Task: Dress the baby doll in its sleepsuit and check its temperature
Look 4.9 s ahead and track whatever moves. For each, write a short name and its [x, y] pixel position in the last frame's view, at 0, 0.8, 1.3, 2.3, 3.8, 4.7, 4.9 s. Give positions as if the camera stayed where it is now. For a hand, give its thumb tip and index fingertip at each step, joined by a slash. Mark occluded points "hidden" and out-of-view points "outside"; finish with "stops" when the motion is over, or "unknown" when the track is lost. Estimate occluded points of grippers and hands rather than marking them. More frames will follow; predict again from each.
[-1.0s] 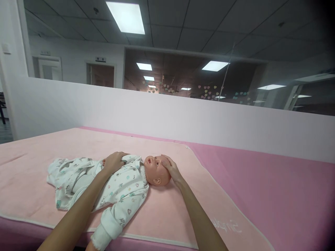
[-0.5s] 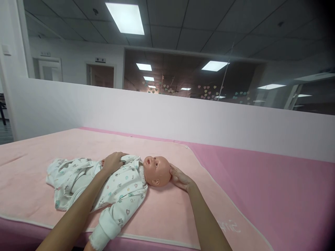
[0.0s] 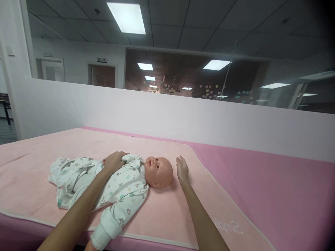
glass thermometer with blue cap: hidden hidden hidden hidden [113, 150] [155, 199] [149, 198]
left hand: [122, 161]/[131, 154] [121, 161]/[131, 154] [121, 161]/[131, 154] [130, 161]/[131, 158] [132, 165]/[135, 164] [136, 163]/[139, 163] [137, 167]/[140, 167]
right hand: [177, 158]/[179, 154] [164, 162]/[162, 155] [174, 165]/[173, 160] [167, 159]/[164, 163] [153, 150]/[151, 159] [177, 193]/[183, 202] [152, 177]/[153, 185]

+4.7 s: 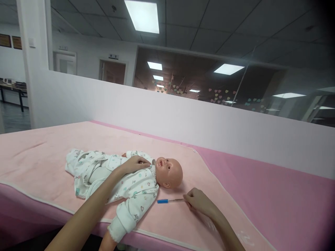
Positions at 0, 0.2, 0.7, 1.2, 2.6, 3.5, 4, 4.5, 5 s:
left hand: [148, 162]/[150, 163] [149, 167]/[151, 167] [145, 161]/[147, 161] [143, 163]/[145, 164] [140, 163]/[143, 164] [138, 160]/[140, 159] [127, 168]/[131, 164] [128, 164]/[131, 162] [128, 167]/[132, 166]
right hand: [186, 197]/[194, 206] [163, 178]/[164, 186] [148, 166]/[144, 162] [146, 165]/[142, 163] [145, 166]/[143, 165] [137, 169]/[135, 162] [130, 168]/[130, 168] [132, 164]/[130, 165] [132, 165]/[131, 165]

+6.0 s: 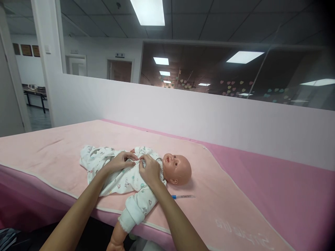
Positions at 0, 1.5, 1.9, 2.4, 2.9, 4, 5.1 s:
left hand: [135, 163]/[139, 161] [135, 156]/[136, 154] [131, 153]/[134, 153] [130, 162]/[135, 155] [124, 162]/[129, 152] [124, 163]/[122, 141] [123, 163]/[128, 147]
right hand: [142, 160]/[140, 159] [141, 161]/[140, 158] [126, 166]/[127, 161] [132, 160]/[129, 158] [132, 164]/[125, 161] [128, 160]/[125, 157] [128, 160]/[128, 159]

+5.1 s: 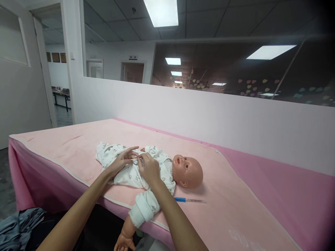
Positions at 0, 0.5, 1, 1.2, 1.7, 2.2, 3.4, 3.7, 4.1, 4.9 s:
glass thermometer with blue cap: [189, 200] [189, 200] [189, 200] [189, 200] [189, 203] [188, 157] [206, 159] [200, 181] [194, 204] [196, 200]
left hand: [133, 162]/[139, 146] [136, 160]/[138, 149] [128, 165]/[133, 162] [125, 156]/[130, 148] [163, 150]/[164, 148] [162, 152]/[164, 151] [161, 151]/[163, 151] [161, 152]/[164, 154] [163, 163]/[163, 164] [162, 160]/[165, 160]
right hand: [139, 159]/[139, 158] [138, 161]/[139, 159] [139, 160]/[142, 155] [152, 173]/[152, 164] [208, 206]/[204, 209] [212, 135]/[227, 149] [214, 139]/[235, 151] [207, 170]/[224, 186] [210, 195]/[212, 203] [160, 163]/[156, 156]

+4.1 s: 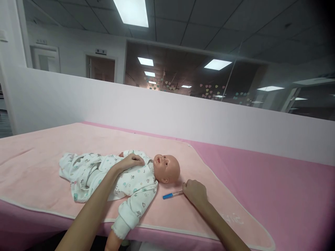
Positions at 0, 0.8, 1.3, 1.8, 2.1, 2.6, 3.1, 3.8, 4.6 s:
left hand: [144, 164]/[145, 165] [143, 161]/[146, 161] [144, 160]/[145, 161] [143, 160]/[144, 161] [143, 161]/[144, 162] [136, 157]/[134, 163] [130, 166]/[130, 168] [129, 164]/[130, 166] [118, 167]/[124, 158]
right hand: [186, 183]/[188, 189] [142, 165]/[137, 159] [144, 163]/[141, 158] [144, 163]/[140, 161] [145, 163]/[140, 162] [148, 166]/[140, 162] [130, 169]/[128, 168] [131, 166]/[130, 164] [134, 166]/[131, 164]

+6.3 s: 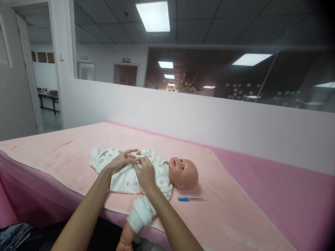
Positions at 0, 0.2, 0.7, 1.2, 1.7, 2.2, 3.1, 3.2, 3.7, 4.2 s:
glass thermometer with blue cap: [192, 199] [192, 199] [192, 199] [192, 202] [176, 168] hidden hidden hidden hidden hidden
left hand: [136, 160]/[138, 149] [136, 161]/[139, 150] [140, 161]/[143, 158] [159, 166]/[165, 166] [158, 156]/[159, 157] [155, 151]/[156, 154] [153, 149]/[156, 150] [154, 149]/[156, 151] [151, 159]/[151, 158] [147, 158]/[151, 156]
right hand: [136, 163]/[136, 161] [136, 163]/[136, 162] [148, 174]/[145, 170] [205, 204]/[199, 202] [191, 171]/[185, 173] [159, 156]/[161, 156] [162, 162]/[159, 162] [161, 161]/[158, 161] [165, 174]/[162, 174] [187, 160]/[183, 158]

